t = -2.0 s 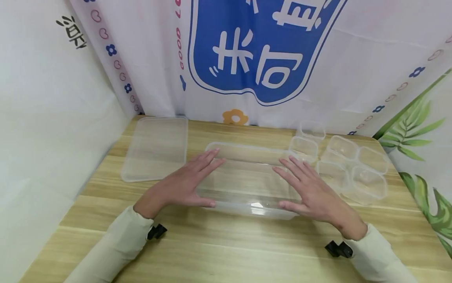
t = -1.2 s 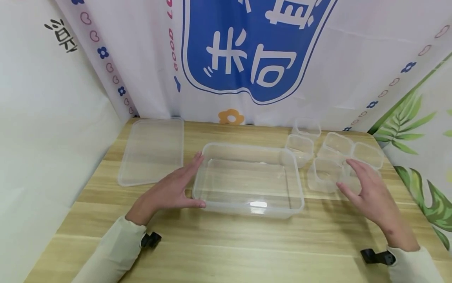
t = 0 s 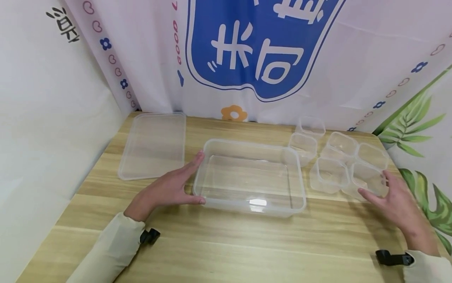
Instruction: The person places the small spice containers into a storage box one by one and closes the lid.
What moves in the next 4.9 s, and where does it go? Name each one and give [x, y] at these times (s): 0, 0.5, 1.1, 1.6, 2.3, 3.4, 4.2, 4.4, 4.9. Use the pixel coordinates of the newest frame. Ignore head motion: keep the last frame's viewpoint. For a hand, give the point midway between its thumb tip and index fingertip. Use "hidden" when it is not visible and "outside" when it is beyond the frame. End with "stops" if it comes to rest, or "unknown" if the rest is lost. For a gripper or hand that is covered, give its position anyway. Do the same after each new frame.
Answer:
small clear plastic container: [366, 181] [366, 181] [368, 182] [374, 182] [343, 172] [255, 174] [228, 182] [222, 182] [214, 183]
right hand: [363, 179] [362, 182] [369, 180] [374, 176] [343, 169] [252, 172] [225, 178] [220, 177] [217, 180]

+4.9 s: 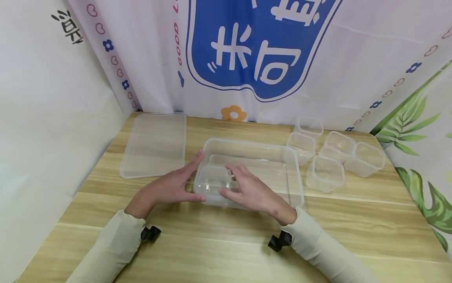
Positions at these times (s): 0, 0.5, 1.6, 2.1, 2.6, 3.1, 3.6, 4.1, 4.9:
small clear plastic container: [326, 174] [326, 174] [326, 174] [326, 174] [326, 174] [326, 174] [325, 174] [326, 173] [326, 162]
right hand: [217, 178] [217, 176] [282, 158] [312, 161] [324, 163] [325, 169] [325, 171] [326, 171] [328, 161]

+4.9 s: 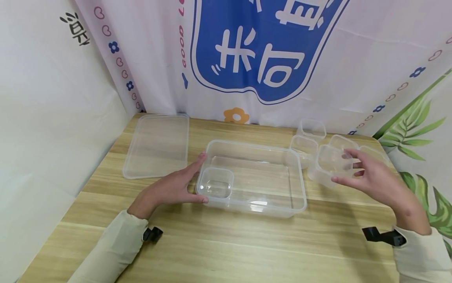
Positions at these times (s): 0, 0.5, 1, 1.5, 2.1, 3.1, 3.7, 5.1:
small clear plastic container: [331, 165] [309, 154] [284, 149] [256, 154] [235, 155] [221, 156] stops
right hand: [331, 164] [311, 155] [282, 148] [254, 154] [233, 155] [219, 157] [219, 155] [277, 137]

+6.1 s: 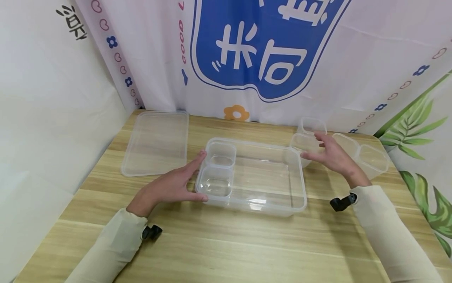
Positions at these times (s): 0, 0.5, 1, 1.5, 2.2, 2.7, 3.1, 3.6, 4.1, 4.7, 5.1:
small clear plastic container: [304, 148] [304, 148] [304, 148] [307, 146] [322, 141] [319, 139] [305, 145] [283, 161] [264, 173] [254, 181] [252, 183]
right hand: [301, 143] [301, 144] [302, 145] [305, 143] [322, 136] [320, 135] [304, 143] [283, 159] [262, 171] [252, 179] [251, 180]

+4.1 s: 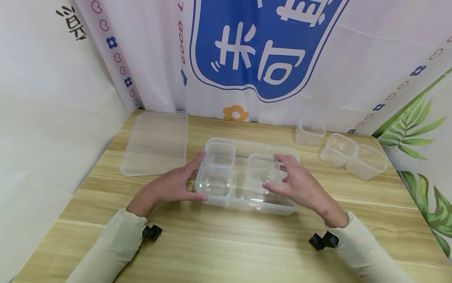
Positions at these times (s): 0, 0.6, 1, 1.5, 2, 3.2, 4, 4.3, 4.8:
small clear plastic container: [263, 173] [252, 181] [251, 183] [249, 186] stops
right hand: [261, 171] [251, 178] [250, 180] [249, 180] [250, 179] [322, 151] [368, 151] [369, 154] [367, 159]

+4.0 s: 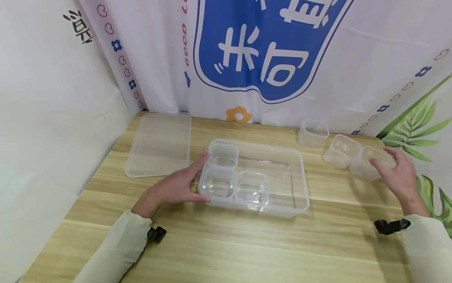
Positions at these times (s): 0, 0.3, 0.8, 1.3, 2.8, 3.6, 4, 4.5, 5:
small clear plastic container: [371, 163] [371, 163] [372, 163] [372, 164] [374, 171] [350, 162] [324, 151] [290, 151] [272, 152]
right hand: [372, 152] [374, 156] [371, 161] [373, 160] [379, 166] [356, 156] [327, 147] [292, 147] [270, 150]

